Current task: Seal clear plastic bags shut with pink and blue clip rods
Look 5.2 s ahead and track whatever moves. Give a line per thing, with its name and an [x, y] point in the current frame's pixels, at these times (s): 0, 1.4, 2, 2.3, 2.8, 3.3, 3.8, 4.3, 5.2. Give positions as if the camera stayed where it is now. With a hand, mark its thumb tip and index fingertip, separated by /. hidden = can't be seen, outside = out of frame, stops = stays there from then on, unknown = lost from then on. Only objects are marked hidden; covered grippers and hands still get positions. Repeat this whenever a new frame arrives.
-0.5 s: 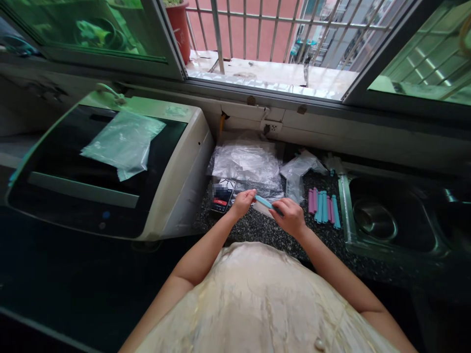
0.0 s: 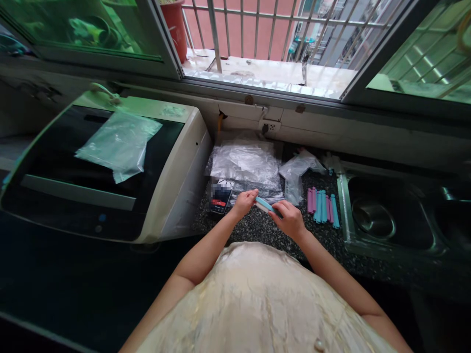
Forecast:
blue clip rod: [267, 205] [266, 205] [267, 201] [265, 201] [264, 201] [273, 199] [281, 205] [280, 201] [283, 205]
clear plastic bag: [263, 209] [262, 209] [265, 206] [264, 207] [264, 209] [264, 205] [262, 202] [258, 199] [262, 201]
left hand: [258, 189]/[254, 201] [257, 188]/[253, 199] [263, 202]/[263, 193] [264, 205]/[264, 200] [263, 205]/[259, 202] [258, 200]/[256, 196] [253, 197]/[252, 193] [249, 194]/[247, 190] [253, 195]/[251, 191]
right hand: [270, 210]/[271, 210] [271, 210]/[269, 210] [274, 208]/[273, 208] [272, 209]/[271, 209] [272, 208]/[270, 207] [280, 202]/[279, 201] [294, 202]/[293, 201] [302, 203]/[302, 202] [285, 210]/[288, 202]

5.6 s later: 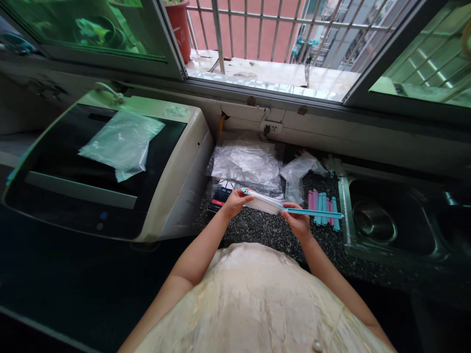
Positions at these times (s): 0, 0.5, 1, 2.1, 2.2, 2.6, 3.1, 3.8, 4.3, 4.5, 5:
left hand: [254, 197]/[252, 194] [256, 197]/[255, 192] [251, 195]/[247, 198] [254, 188]/[253, 195] [254, 188]/[253, 196] [254, 189]/[252, 196] [252, 187]/[250, 194] [253, 187]/[251, 194] [257, 189]/[254, 198] [258, 190]/[254, 199] [261, 193]/[255, 202]
right hand: [281, 210]/[282, 206] [282, 210]/[284, 207] [286, 208]/[288, 205] [283, 212]/[284, 209] [283, 213]/[283, 210] [282, 212]/[282, 209] [304, 216]/[309, 209] [313, 211]/[315, 209] [298, 209]/[298, 206] [291, 208]/[291, 205] [283, 206]/[281, 204]

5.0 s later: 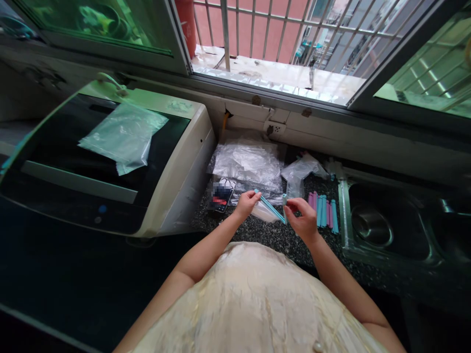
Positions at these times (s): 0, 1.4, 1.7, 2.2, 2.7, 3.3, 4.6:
blue clip rod: [278, 211] [268, 203] [267, 202] [266, 202] [265, 201] [267, 204] [269, 213]
right hand: [286, 206]/[284, 204] [272, 206]/[271, 205] [269, 206]/[268, 206] [268, 207]/[267, 206] [267, 206]/[267, 206] [266, 205]/[266, 206] [267, 216]/[269, 217]

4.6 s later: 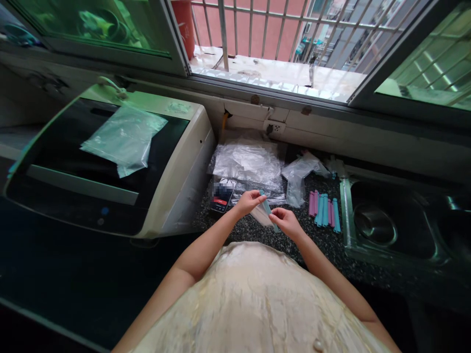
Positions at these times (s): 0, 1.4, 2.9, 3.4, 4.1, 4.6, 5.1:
blue clip rod: [269, 213] [268, 213] [279, 209] [306, 216] [334, 211] [334, 210] [341, 215]
clear plastic bag: [262, 215] [261, 215] [274, 217] [300, 224] [313, 229] [310, 228] [308, 221]
left hand: [268, 197]/[260, 202] [266, 197]/[257, 202] [283, 199]/[272, 205] [313, 206]/[301, 211] [322, 215]/[321, 212] [319, 214]/[318, 212] [314, 205]/[315, 205]
right hand: [267, 216]/[269, 217] [267, 217]/[267, 218] [281, 219]/[281, 219] [310, 223]/[307, 224] [332, 219]/[331, 220] [330, 215]/[331, 218] [326, 213]/[323, 214]

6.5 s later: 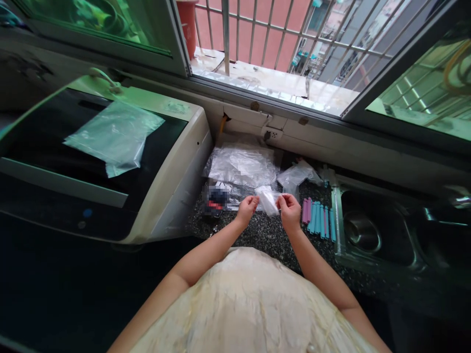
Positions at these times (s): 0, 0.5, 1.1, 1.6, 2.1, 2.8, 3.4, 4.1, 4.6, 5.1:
clear plastic bag: [267, 201] [265, 197] [269, 180] [258, 170] [251, 167] [246, 170] [243, 168] [244, 163] stops
left hand: [259, 194]/[257, 204] [247, 189]/[248, 193] [251, 177]/[251, 181] [245, 149]/[243, 153] [238, 146]/[238, 150] [228, 142]/[229, 144] [225, 142]/[223, 140] [307, 171]/[306, 170] [325, 172]/[326, 173] [323, 175]/[322, 177]
right hand: [279, 195]/[279, 198] [286, 186]/[285, 188] [292, 156]/[289, 160] [281, 151]/[279, 160] [260, 161]/[262, 166] [271, 152]/[269, 153] [297, 162]/[294, 162] [324, 185]/[325, 185] [323, 184]/[324, 184] [327, 184]/[326, 187]

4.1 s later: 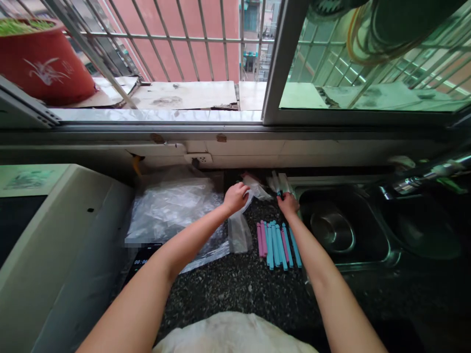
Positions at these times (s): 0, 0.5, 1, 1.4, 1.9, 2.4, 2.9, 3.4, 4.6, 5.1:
blue clip rod: [279, 188] [280, 189] [280, 188] [283, 193] [260, 220] [217, 258] [179, 281] [161, 290] [169, 293] [173, 289]
folded clear plastic bag: [275, 182] [278, 184] [277, 185] [278, 189] [255, 218] [213, 263] [178, 288] [164, 299] [171, 302] [174, 302]
left hand: [247, 194]/[249, 192] [274, 182]/[277, 183] [274, 185]/[275, 187] [275, 187]/[278, 186] [251, 212]/[252, 209] [215, 247]/[219, 241] [191, 268]/[199, 260] [170, 287]/[172, 284] [182, 303]/[181, 295] [179, 296]/[179, 286]
right hand: [278, 197]/[281, 195] [277, 195]/[280, 194] [281, 196]/[282, 197] [284, 199]/[287, 199] [262, 226]/[267, 223] [220, 261]/[225, 258] [171, 292]/[179, 283] [187, 279]/[191, 281] [196, 291]/[197, 287] [198, 291]/[199, 286]

